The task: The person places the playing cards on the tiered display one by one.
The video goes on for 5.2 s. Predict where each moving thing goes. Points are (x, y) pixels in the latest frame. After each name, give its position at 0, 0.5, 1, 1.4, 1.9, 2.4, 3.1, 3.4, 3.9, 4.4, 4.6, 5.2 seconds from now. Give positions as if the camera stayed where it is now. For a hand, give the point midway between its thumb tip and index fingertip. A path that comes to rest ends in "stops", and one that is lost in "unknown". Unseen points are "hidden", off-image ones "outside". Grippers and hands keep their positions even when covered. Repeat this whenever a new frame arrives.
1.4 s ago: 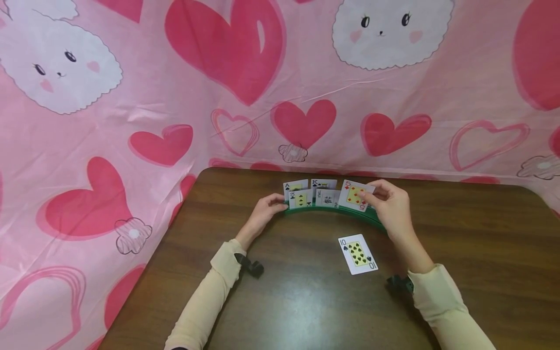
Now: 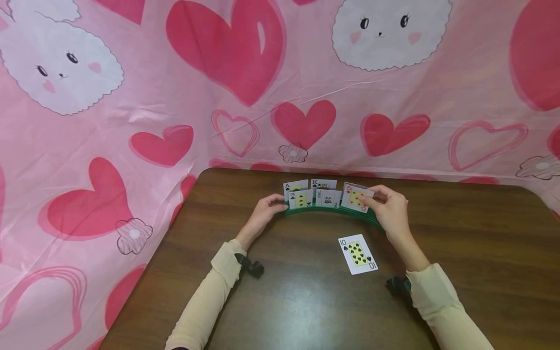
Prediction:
right hand: (364, 194) (365, 197) (364, 197) (364, 198) (363, 199) (364, 200) (364, 201) (363, 202) (364, 204) (367, 195) (364, 203) (358, 236)

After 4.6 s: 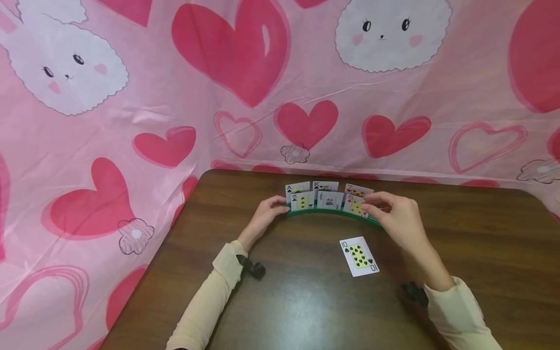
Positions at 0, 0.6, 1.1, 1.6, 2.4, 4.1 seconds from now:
ten of spades playing card: (359, 256) (359, 256) (359, 256) (361, 259) (363, 252) (363, 241)
right hand: (366, 204) (360, 237) (358, 243) (359, 256) (359, 239) (363, 232)

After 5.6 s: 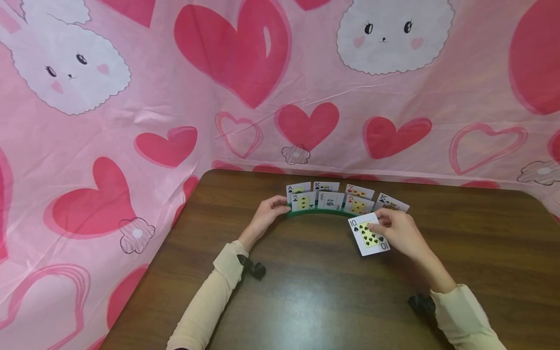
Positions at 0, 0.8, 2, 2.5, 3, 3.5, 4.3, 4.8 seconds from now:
ten of spades playing card: (369, 234) (376, 227) (384, 218) (388, 215) (390, 215) (390, 216) stops
right hand: (371, 226) (381, 219) (391, 211) (397, 209) (399, 210) (400, 211) (397, 214) (395, 217)

